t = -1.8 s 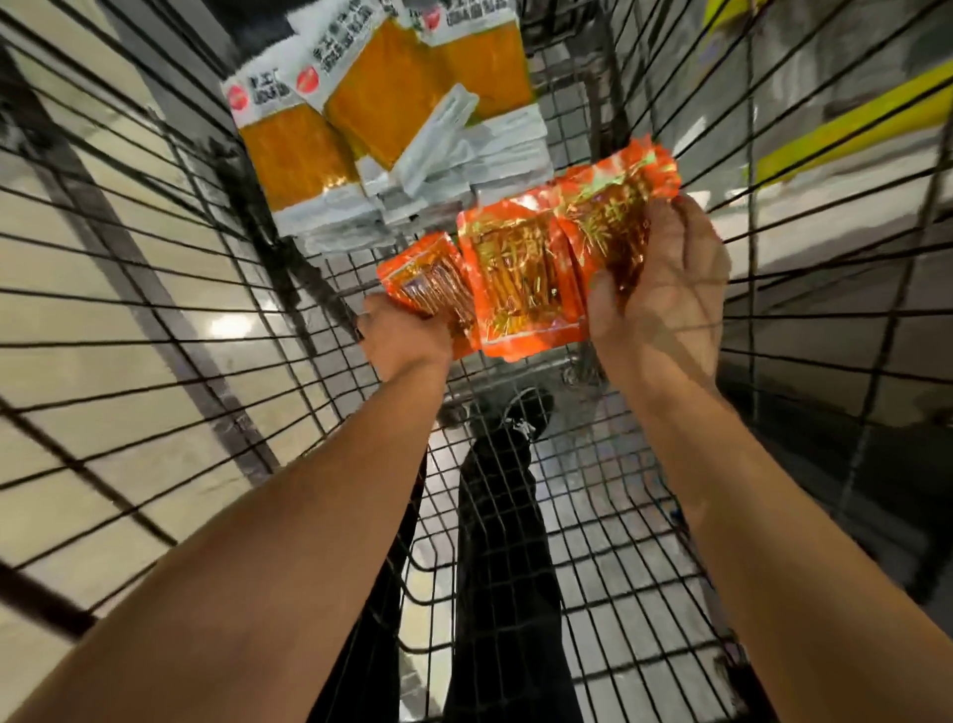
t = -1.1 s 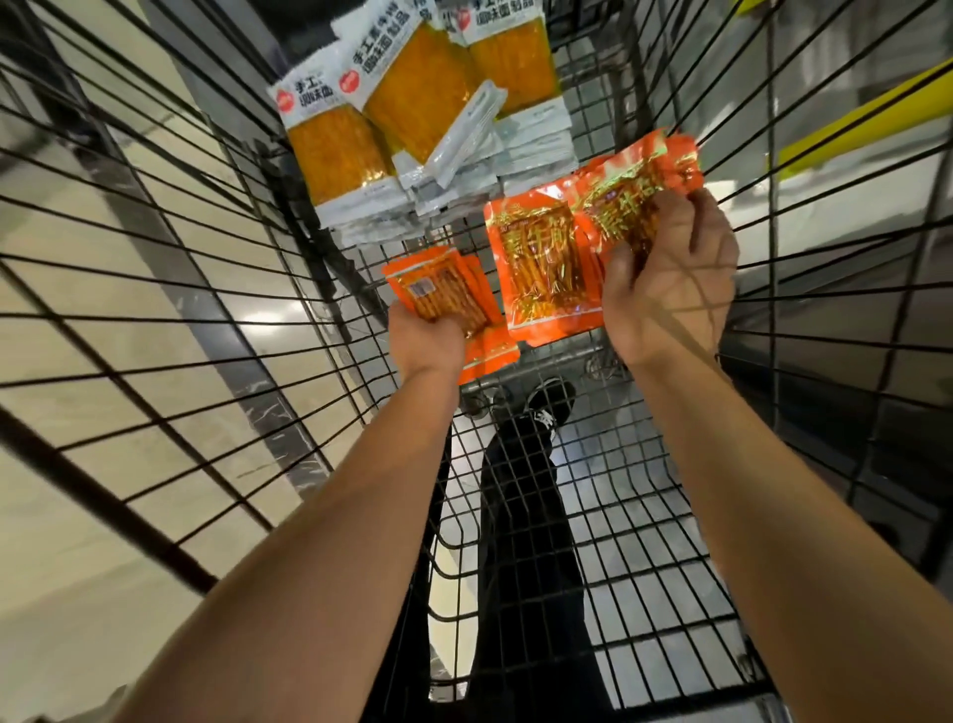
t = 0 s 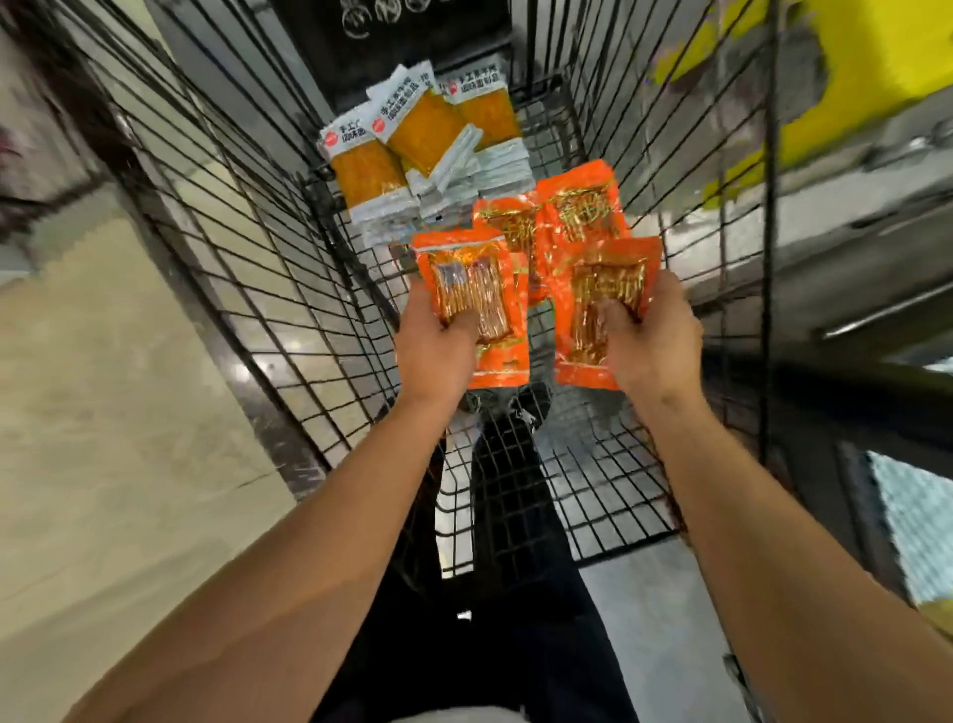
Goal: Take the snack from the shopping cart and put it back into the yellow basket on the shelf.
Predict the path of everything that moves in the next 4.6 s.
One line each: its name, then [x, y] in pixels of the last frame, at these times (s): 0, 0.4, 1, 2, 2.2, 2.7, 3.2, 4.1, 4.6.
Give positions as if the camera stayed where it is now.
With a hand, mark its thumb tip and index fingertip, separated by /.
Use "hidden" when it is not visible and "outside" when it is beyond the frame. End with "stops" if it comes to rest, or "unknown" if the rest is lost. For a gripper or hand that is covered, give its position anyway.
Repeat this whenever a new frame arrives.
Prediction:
bunch of orange snack packets: [472, 303] [530, 494] outside outside outside outside outside outside outside
bunch of orange snack packets: [605, 310] [744, 540] outside outside outside outside outside outside outside
left hand: [469, 311]/[453, 277] [519, 490]/[514, 441] outside outside outside outside outside outside outside
right hand: [612, 297]/[626, 281] [744, 505]/[759, 479] outside outside outside outside outside outside outside

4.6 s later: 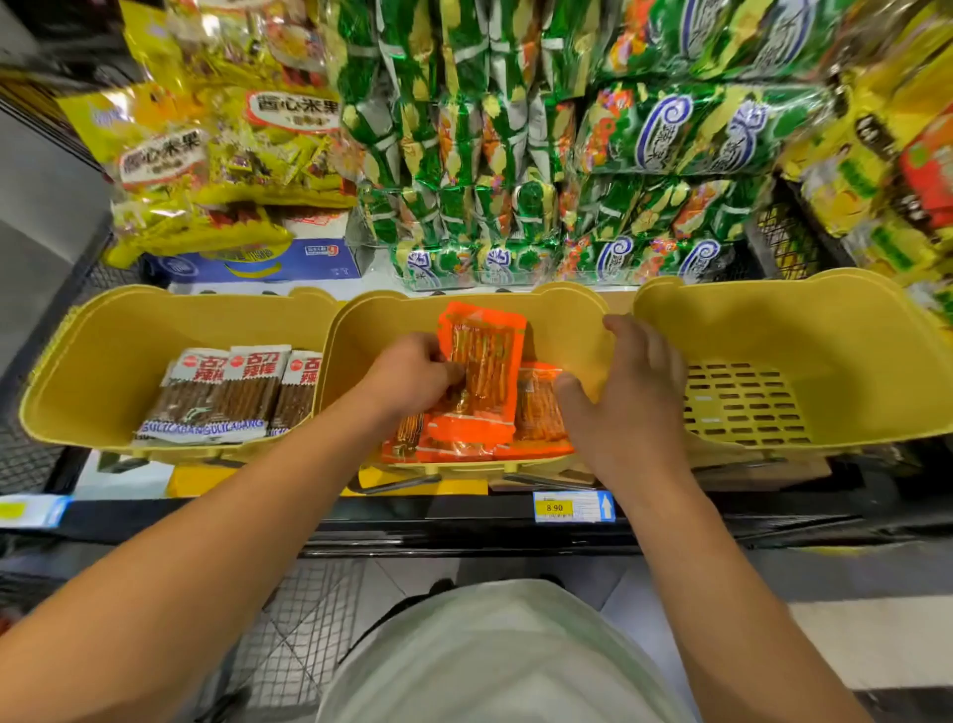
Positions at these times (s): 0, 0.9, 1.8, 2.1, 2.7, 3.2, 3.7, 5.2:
bunch of orange snack packets: [478, 376] [471, 410] [471, 410] hidden hidden hidden hidden hidden
left hand: [460, 367]/[458, 374] [460, 387]/[454, 369] outside outside outside outside outside outside
right hand: [564, 370]/[605, 326] [521, 399]/[551, 353] outside/[268, 686] outside outside outside outside outside

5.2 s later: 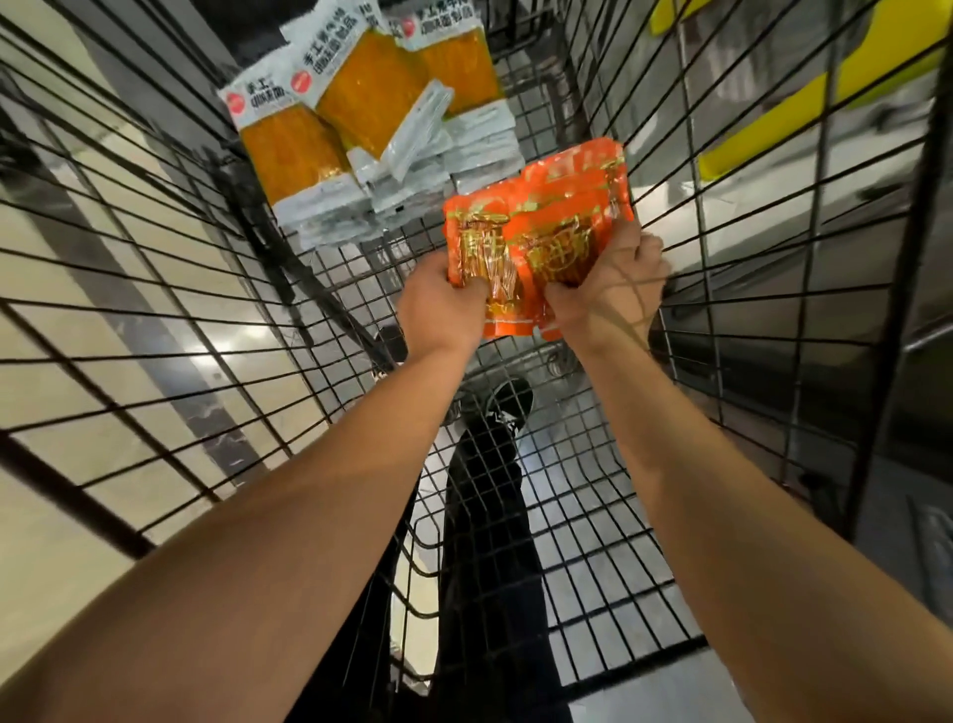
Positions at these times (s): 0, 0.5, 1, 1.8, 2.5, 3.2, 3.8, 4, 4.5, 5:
bunch of orange snack packets: [487, 261] [490, 263] [500, 287] outside outside outside outside outside outside outside
bunch of orange snack packets: [563, 246] [601, 303] [635, 345] outside outside outside outside outside outside outside
left hand: [475, 275]/[474, 265] [472, 273]/[461, 265] [472, 306]/[476, 271] outside outside outside outside outside outside outside
right hand: [549, 278]/[611, 228] [597, 324]/[629, 294] [630, 357]/[651, 325] outside outside outside outside outside outside outside

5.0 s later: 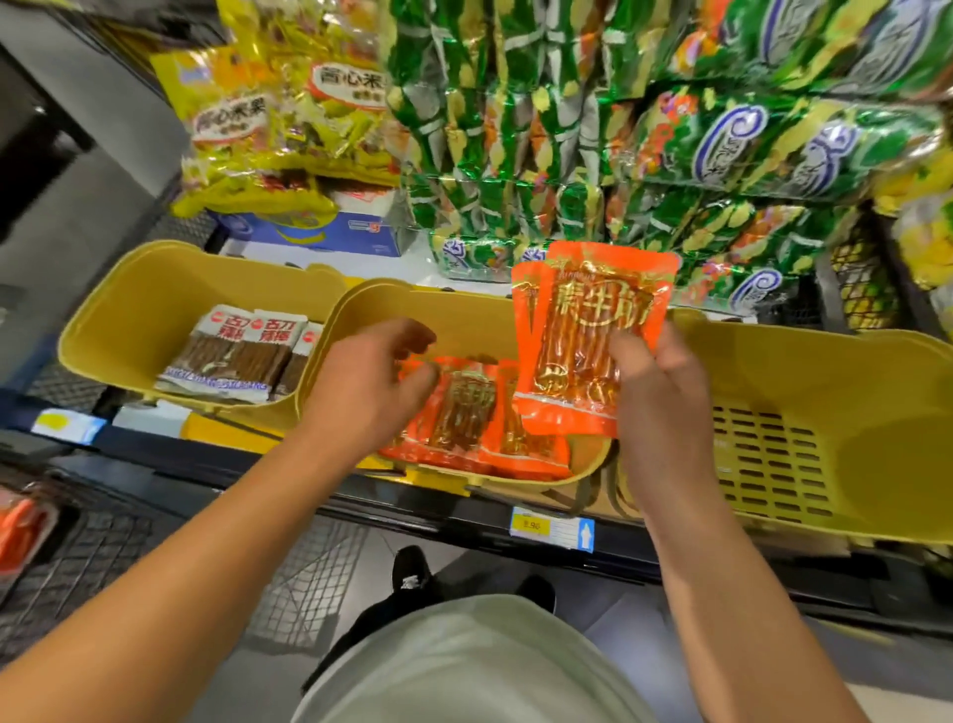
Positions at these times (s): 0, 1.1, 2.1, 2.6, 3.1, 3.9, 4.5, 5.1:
bunch of orange snack packets: [590, 337] [401, 397] [392, 405] [392, 405] hidden hidden hidden hidden
left hand: [435, 361]/[433, 341] [315, 382]/[322, 329] [283, 432]/[281, 387] [91, 682]/[76, 633] outside outside outside outside
right hand: [613, 332]/[592, 330] [411, 408]/[431, 387] [375, 414]/[388, 377] [132, 642]/[143, 559] outside outside outside outside

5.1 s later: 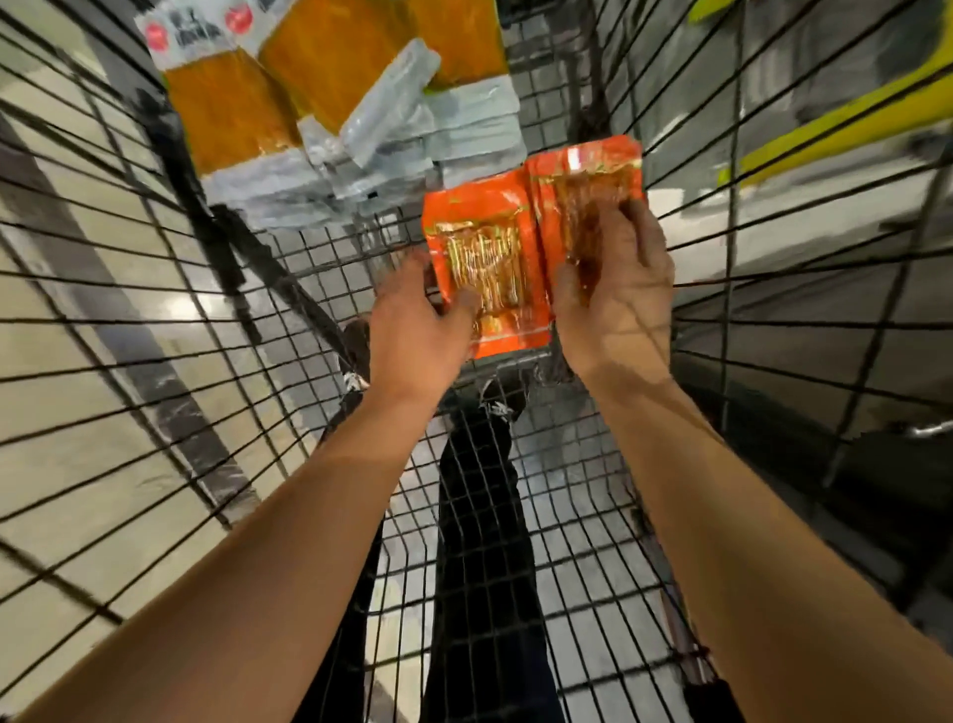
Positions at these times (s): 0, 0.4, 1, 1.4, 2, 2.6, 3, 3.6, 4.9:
bunch of orange snack packets: [485, 268] [475, 271] [455, 290] [452, 456] hidden hidden outside outside outside
bunch of orange snack packets: [587, 216] [576, 242] [577, 292] [659, 467] hidden outside outside outside outside
left hand: [471, 287]/[438, 260] [469, 294]/[451, 262] [444, 302]/[430, 259] [427, 443]/[420, 426] unknown
right hand: [563, 262]/[600, 206] [552, 289]/[632, 200] [562, 305]/[593, 273] [659, 484]/[672, 463] unknown

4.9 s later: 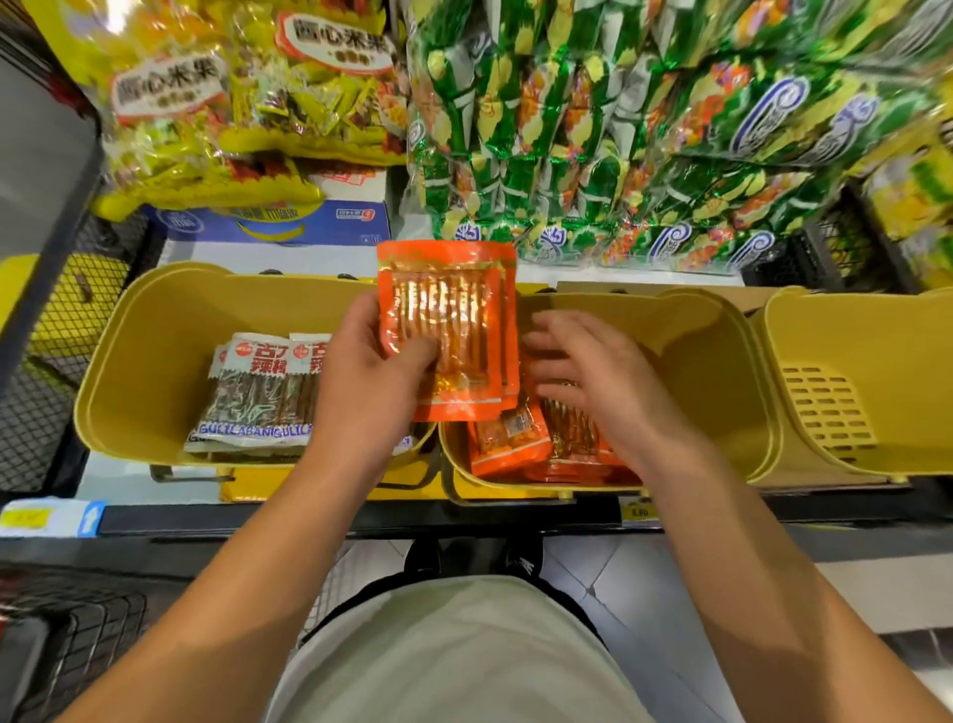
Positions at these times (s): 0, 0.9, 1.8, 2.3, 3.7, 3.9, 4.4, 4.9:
bunch of orange snack packets: [448, 328] [506, 409] [500, 417] [506, 413] [506, 413] [506, 413] hidden hidden
left hand: [428, 338]/[427, 297] [473, 390]/[455, 327] [476, 400]/[468, 347] [477, 395]/[466, 345] [412, 637]/[365, 594] outside outside outside
right hand: [549, 316]/[527, 318] [525, 406]/[542, 370] [517, 442]/[517, 362] [491, 449]/[507, 365] [479, 647]/[449, 535] outside/[342, 665] outside outside

